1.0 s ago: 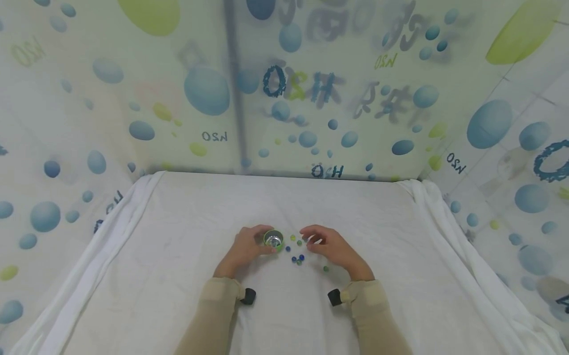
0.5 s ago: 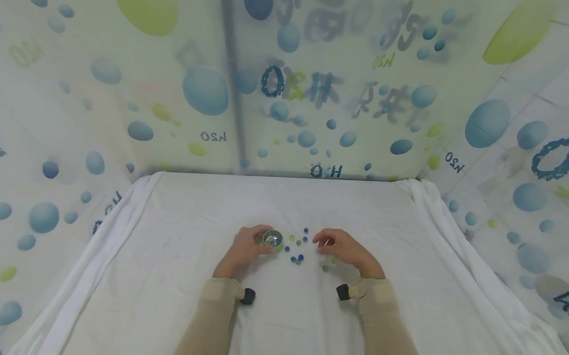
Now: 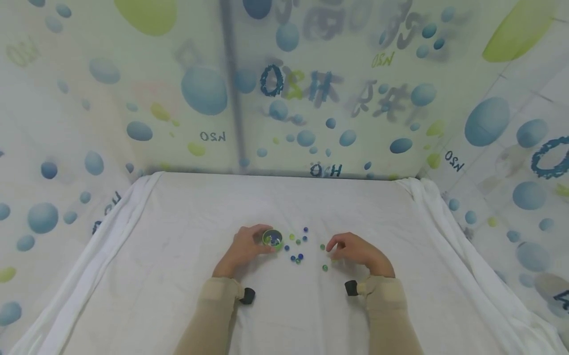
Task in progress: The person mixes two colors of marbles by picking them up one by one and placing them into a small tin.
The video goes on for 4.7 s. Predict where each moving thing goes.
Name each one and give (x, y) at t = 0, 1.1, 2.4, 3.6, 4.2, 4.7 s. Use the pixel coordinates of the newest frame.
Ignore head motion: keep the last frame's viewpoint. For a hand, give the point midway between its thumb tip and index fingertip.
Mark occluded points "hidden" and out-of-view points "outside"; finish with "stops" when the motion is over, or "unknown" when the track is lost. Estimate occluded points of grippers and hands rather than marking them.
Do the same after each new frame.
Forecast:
yellow-green glass marble: (333, 259) (334, 258) (309, 244) (286, 242) (279, 239) (278, 238)
right hand: (326, 254) (328, 260) (302, 244) (280, 243) stops

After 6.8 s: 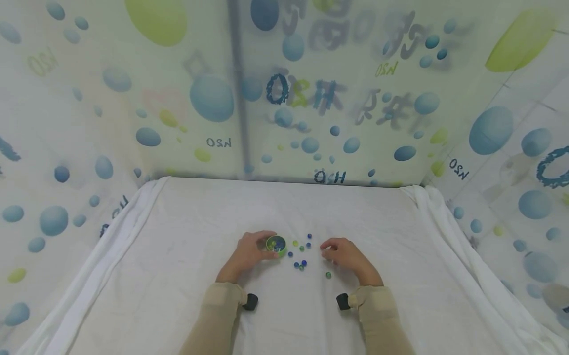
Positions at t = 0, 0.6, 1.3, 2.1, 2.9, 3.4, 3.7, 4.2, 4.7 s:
green glass marble: (325, 253) (324, 253) (317, 249) (294, 247) (287, 244) (284, 243) hidden hidden hidden
right hand: (317, 253) (317, 253) (312, 250) (290, 249) (284, 250) (283, 250) (283, 249) (289, 246) (298, 243)

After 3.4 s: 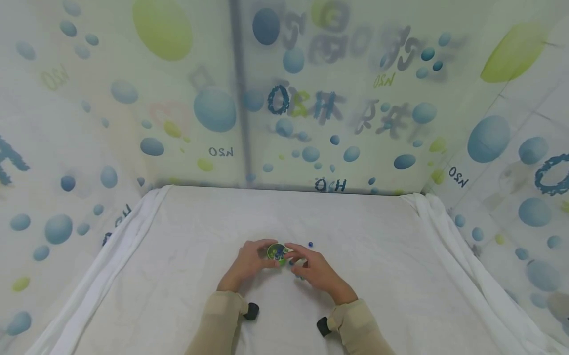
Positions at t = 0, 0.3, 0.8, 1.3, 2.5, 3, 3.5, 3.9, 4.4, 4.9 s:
green glass marble: (330, 283) (330, 283) (330, 283) (330, 283) (330, 283) (330, 283) (330, 283) (328, 278) (323, 272) (318, 266)
right hand: (284, 257) (285, 256) (290, 254) (299, 250) (315, 274) (319, 279) (324, 282) (323, 278) (318, 271) (312, 264)

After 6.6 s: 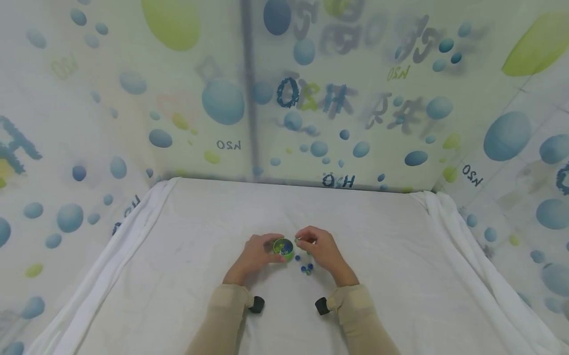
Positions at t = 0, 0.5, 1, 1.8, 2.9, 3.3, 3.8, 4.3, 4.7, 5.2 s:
right hand: (292, 241) (289, 240) (290, 239) (305, 237) (310, 248) (310, 249) (310, 249) (310, 247) (308, 246) (302, 244)

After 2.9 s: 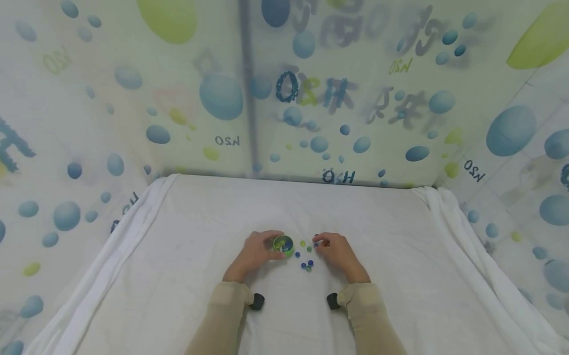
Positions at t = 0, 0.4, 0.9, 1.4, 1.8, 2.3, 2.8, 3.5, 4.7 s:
blue glass marble: (316, 245) (316, 244) (316, 244) (315, 243) (313, 242) (309, 240) (302, 240) (293, 243) hidden
right hand: (310, 245) (310, 246) (310, 246) (310, 244) (308, 243) (302, 242) (295, 242) (287, 245) (292, 242)

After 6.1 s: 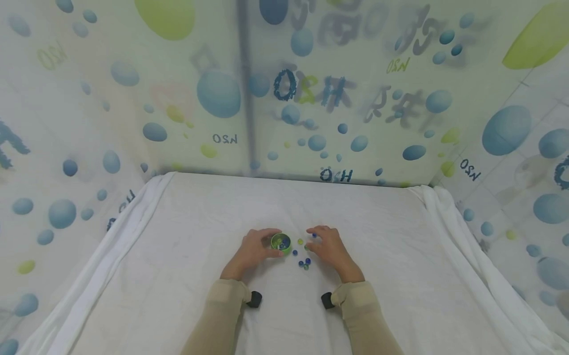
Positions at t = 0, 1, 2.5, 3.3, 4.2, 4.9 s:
blue glass marble: (315, 235) (314, 236) (310, 238) (303, 236) (292, 237) hidden
right hand: (302, 238) (304, 240) (301, 242) (296, 237) (287, 241) (286, 241)

